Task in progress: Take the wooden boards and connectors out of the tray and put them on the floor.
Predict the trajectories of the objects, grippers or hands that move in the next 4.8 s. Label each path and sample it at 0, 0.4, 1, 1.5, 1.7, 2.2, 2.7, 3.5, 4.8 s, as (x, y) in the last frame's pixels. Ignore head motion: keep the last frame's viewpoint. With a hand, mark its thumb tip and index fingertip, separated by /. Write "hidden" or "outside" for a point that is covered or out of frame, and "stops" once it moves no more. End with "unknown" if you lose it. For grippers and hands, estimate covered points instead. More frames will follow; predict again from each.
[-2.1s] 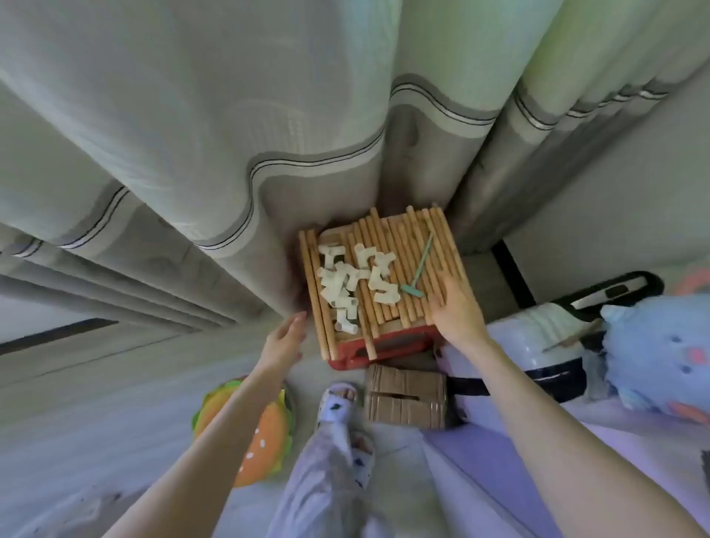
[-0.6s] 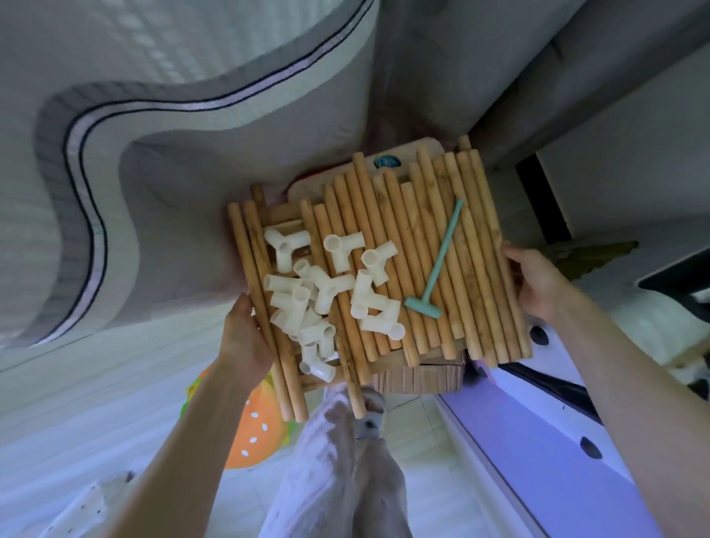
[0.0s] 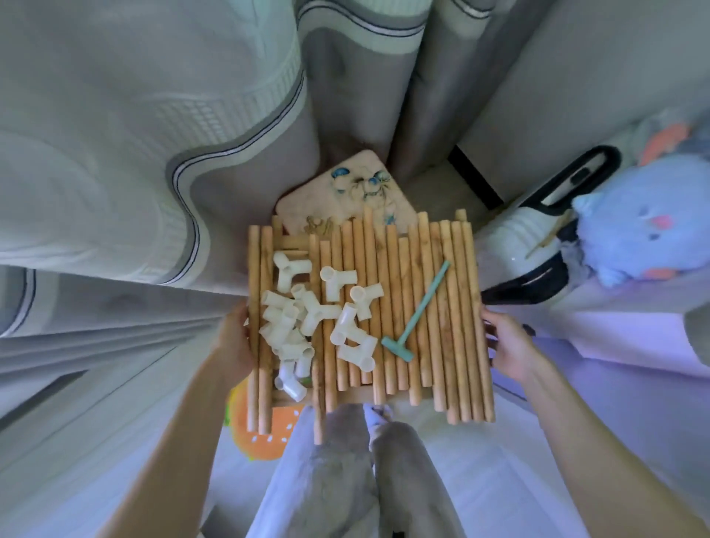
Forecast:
small teal mallet: (419, 312) (444, 428) outside outside outside outside outside outside outside
bunch of wooden dowels: (394, 313) (416, 423) outside outside outside outside outside outside outside
slatted wooden panel: (368, 322) (374, 425) outside outside outside outside outside outside outside
white three-way connector: (290, 270) (302, 350) (350, 507) outside outside outside outside outside outside
white three-way connector: (365, 298) (382, 396) outside outside outside outside outside outside hidden
white three-way connector: (290, 383) (273, 473) outside outside outside outside outside (386, 510) (386, 519)
handful of white connectors: (286, 317) (289, 396) outside outside outside outside outside (405, 537) (401, 537)
handful of white connectors: (352, 336) (356, 433) outside outside outside outside outside outside outside
left hand: (253, 304)/(276, 310) (247, 379)/(271, 393) (296, 519)/(318, 524) (383, 536)/outside outside outside outside (420, 537)/(411, 534) outside
right hand: (473, 308)/(462, 319) (504, 425)/(489, 446) outside outside outside outside outside outside outside

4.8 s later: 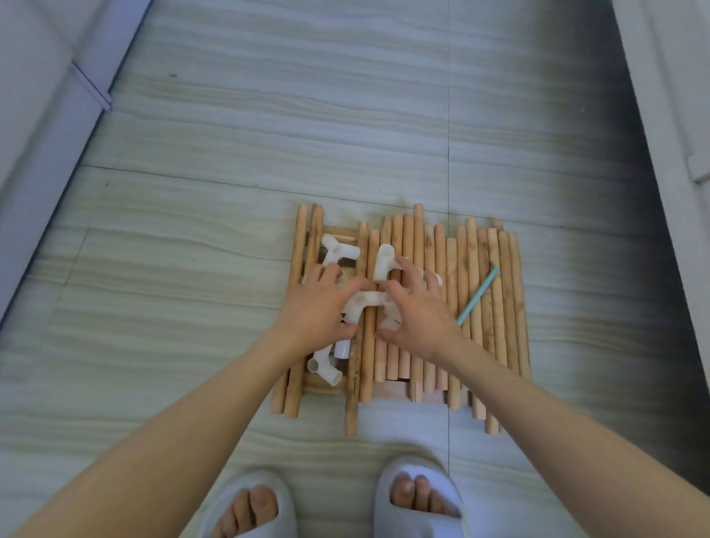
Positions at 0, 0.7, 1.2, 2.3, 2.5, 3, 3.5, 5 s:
white three-way connector: hidden hidden (369, 266) (369, 266) (372, 270) (371, 277) (369, 284) hidden
handful of white connectors: (331, 304) (275, 276) (104, 304) (85, 268) stops
handful of white connectors: (390, 305) (352, 289) (176, 291) hidden hidden hidden hidden hidden
left hand: (358, 320)/(365, 276) (290, 279)/(267, 254) (94, 288)/(96, 287) (174, 324)/(158, 323) (219, 335)/(212, 336) (347, 377)/(346, 316) (335, 338)/(339, 317) (283, 359)/(290, 332)
right hand: (377, 329)/(378, 284) (346, 289)/(339, 274) (166, 276)/(176, 276) (346, 257)/(352, 237) (350, 277)/(367, 242) (380, 259)/(374, 256) (322, 257)/(340, 238) (314, 380)/(311, 331)

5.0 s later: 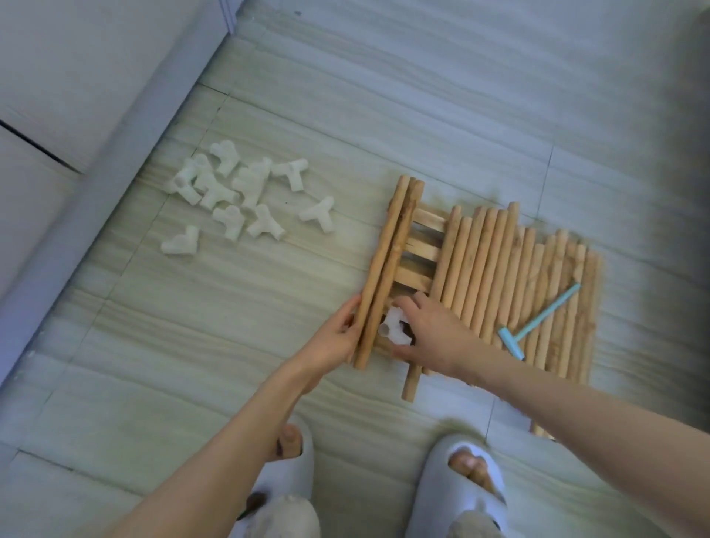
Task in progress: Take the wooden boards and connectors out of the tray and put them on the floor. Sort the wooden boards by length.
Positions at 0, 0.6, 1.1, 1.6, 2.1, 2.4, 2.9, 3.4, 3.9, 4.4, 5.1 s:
small teal mallet: (540, 317) (540, 317) (540, 317) (544, 314) (486, 264) (356, 289) (142, 318) (192, 257) (229, 206) (222, 204) (222, 204)
white three-way connector: (395, 326) (374, 288) hidden hidden hidden hidden hidden hidden hidden hidden hidden
left hand: (365, 316)/(380, 293) (322, 301)/(339, 301) (222, 234)/(230, 232) (393, 302)/(378, 269) (360, 290)/(349, 257) (337, 296)/(339, 283) (119, 349)/(121, 340) (205, 262)/(180, 252) (238, 221)/(215, 200) (380, 250)/(386, 241) (452, 280)/(441, 252)
right hand: (388, 343)/(389, 297) (383, 274)/(381, 284) (273, 217)/(282, 211) (509, 290)/(509, 321) (486, 289)/(488, 291) (361, 282)/(363, 276) (284, 319)/(275, 286) (285, 310)/(281, 285) (291, 293)/(287, 277) (476, 268)/(476, 250) (537, 312)/(570, 301)

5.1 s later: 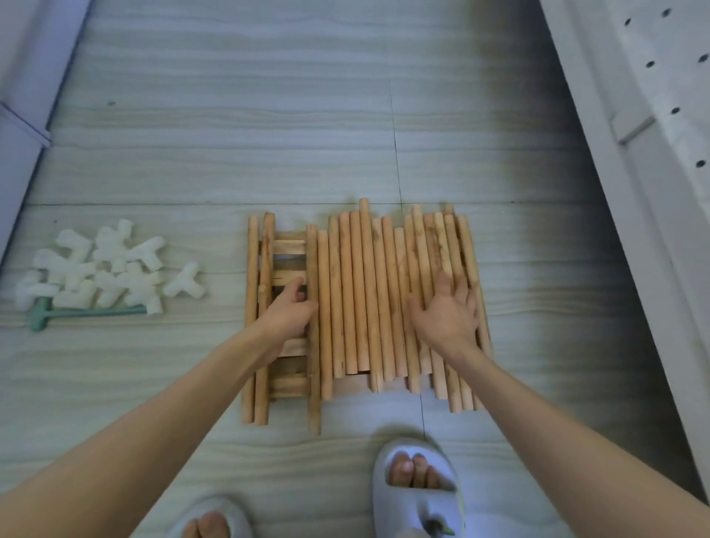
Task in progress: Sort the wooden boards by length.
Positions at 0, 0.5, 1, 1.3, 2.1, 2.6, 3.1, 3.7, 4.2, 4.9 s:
bunch of wooden dowels: (379, 302) (371, 304) (361, 305) (350, 304) (97, 184) (75, 246) (111, 282) (131, 296) (93, 284) (59, 445)
left hand: (320, 297)/(308, 273) (333, 294)/(325, 286) (369, 291)/(340, 274) (359, 283)/(340, 275) (106, 211)/(90, 180) (111, 302)/(84, 266) (130, 321)/(106, 281) (140, 331)/(121, 287) (109, 327)/(75, 275) (43, 412)/(37, 378)
right hand: (417, 292)/(446, 269) (401, 276)/(426, 281) (380, 257)/(378, 277) (366, 253)/(354, 281) (94, 164)/(112, 187) (85, 295)/(94, 264) (109, 326)/(87, 294) (111, 341)/(105, 298) (65, 311)/(74, 287) (65, 395)/(64, 403)

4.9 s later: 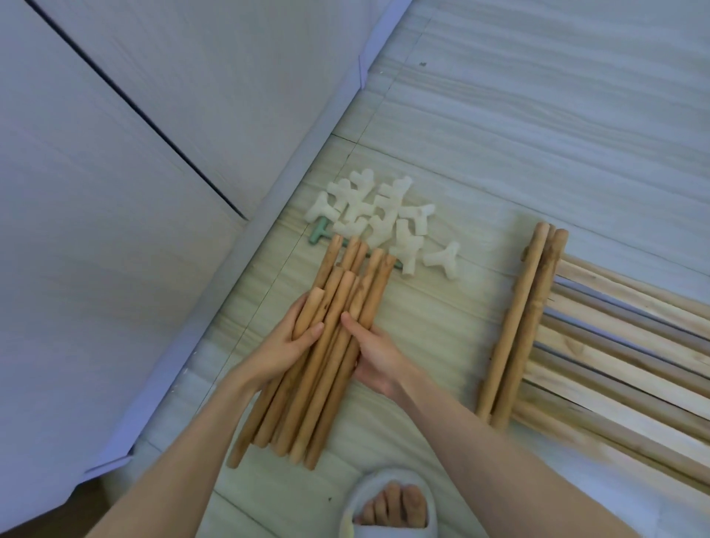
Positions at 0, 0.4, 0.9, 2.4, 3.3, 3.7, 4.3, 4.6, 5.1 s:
bunch of wooden dowels: (319, 353) (321, 349) (324, 352) (318, 339) (336, 359) (325, 360) (320, 363) (306, 349) (302, 339)
left hand: (326, 322)/(321, 288) (316, 291)/(318, 303) (325, 297)/(316, 293) (332, 270)/(317, 262) (372, 332)/(352, 306) (355, 354)/(338, 319) (366, 352)/(363, 329) (343, 336)/(329, 308) (350, 361)/(345, 324)
right hand: (339, 315)/(325, 318) (343, 316)/(334, 316) (351, 317)/(345, 319) (355, 312)/(348, 308) (394, 348)/(389, 345) (372, 362)/(365, 347) (395, 355)/(396, 354) (392, 361)/(389, 358) (382, 368)/(383, 362)

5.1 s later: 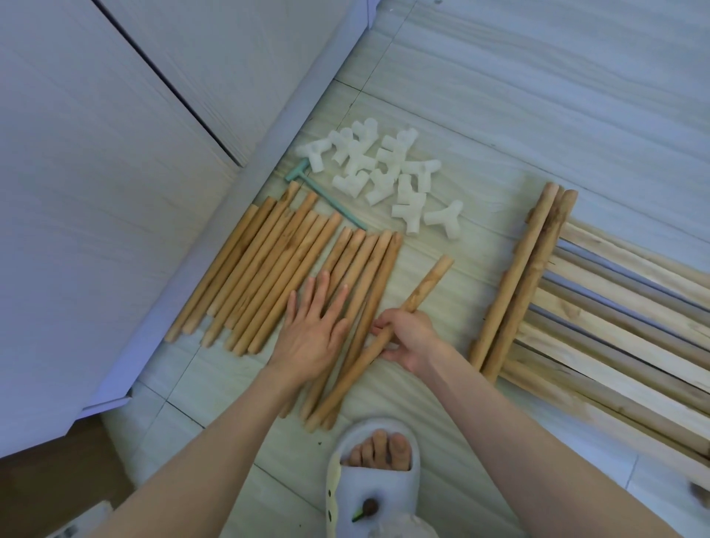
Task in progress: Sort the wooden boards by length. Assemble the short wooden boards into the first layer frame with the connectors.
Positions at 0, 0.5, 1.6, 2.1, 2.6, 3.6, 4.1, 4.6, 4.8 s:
slatted wooden panel: (630, 338) (630, 338) (630, 338) (630, 338) (638, 325) (709, 284) (641, 397) (633, 324) (617, 321)
slatted wooden panel: hidden hidden hidden (691, 366) (649, 312) outside stops
slatted wooden panel: hidden hidden hidden hidden (648, 319) outside stops
left hand: (344, 316)/(341, 280) (343, 314)/(350, 280) (355, 306)/(355, 267) (519, 363)/(525, 300) (510, 348)/(533, 285) (568, 252)/(564, 213) (500, 359)/(510, 344) (507, 311)/(506, 289) (460, 266)/(465, 230)
right hand: (377, 325)/(377, 319) (367, 307)/(362, 301) (427, 277)/(415, 287) (637, 395)/(645, 330) (585, 410)/(595, 349) (665, 385)/(671, 301) (591, 476)/(591, 395) (574, 393)/(592, 327) (566, 372)/(584, 324)

